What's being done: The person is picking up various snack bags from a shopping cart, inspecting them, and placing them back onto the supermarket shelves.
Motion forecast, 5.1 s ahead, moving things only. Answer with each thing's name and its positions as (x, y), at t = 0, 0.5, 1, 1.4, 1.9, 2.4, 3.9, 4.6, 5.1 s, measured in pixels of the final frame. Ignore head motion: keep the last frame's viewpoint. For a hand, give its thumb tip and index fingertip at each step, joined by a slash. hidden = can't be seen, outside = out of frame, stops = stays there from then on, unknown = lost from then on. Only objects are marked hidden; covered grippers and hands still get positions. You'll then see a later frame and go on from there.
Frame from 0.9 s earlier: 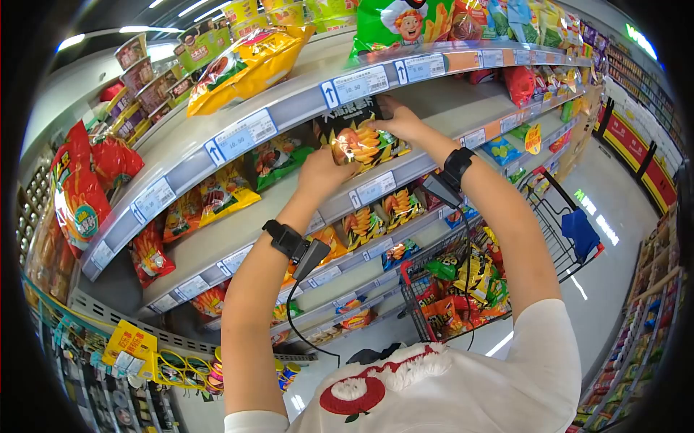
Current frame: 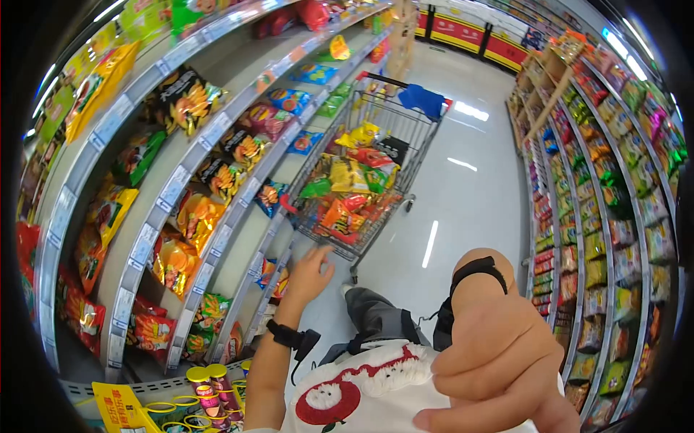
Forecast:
yellow Bugles snack bag: (358, 135) (358, 135) (358, 135) (358, 135) (362, 136) (360, 141) (450, 229) (409, 200) (369, 178)
left hand: (333, 266)/(330, 250) (387, 257)/(387, 247) (440, 204)/(440, 198) (396, 158)/(393, 155) (357, 126)/(355, 140) (370, 126)/(368, 132) (505, 229)/(484, 243) (475, 212)/(457, 198) (442, 171)/(409, 185)

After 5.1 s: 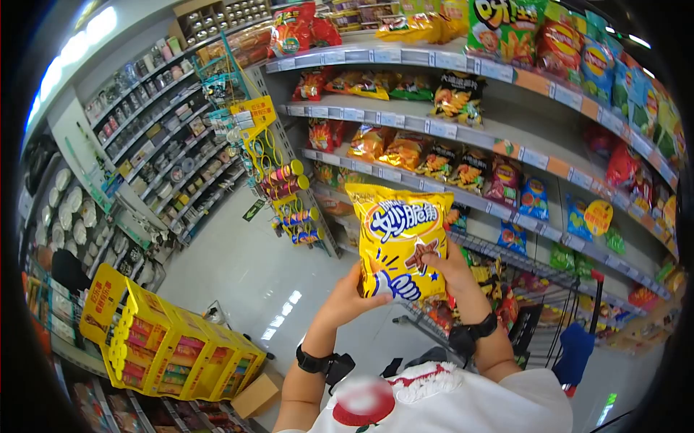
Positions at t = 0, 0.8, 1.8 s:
yellow Bugles snack bag: (400, 242) (459, 193) (431, 227)
left hand: (389, 297)/(378, 264) (433, 250)/(432, 227) (299, 285)/(320, 274)
right hand: (422, 258)/(422, 233) (463, 241)/(474, 215) (445, 251)/(461, 235)

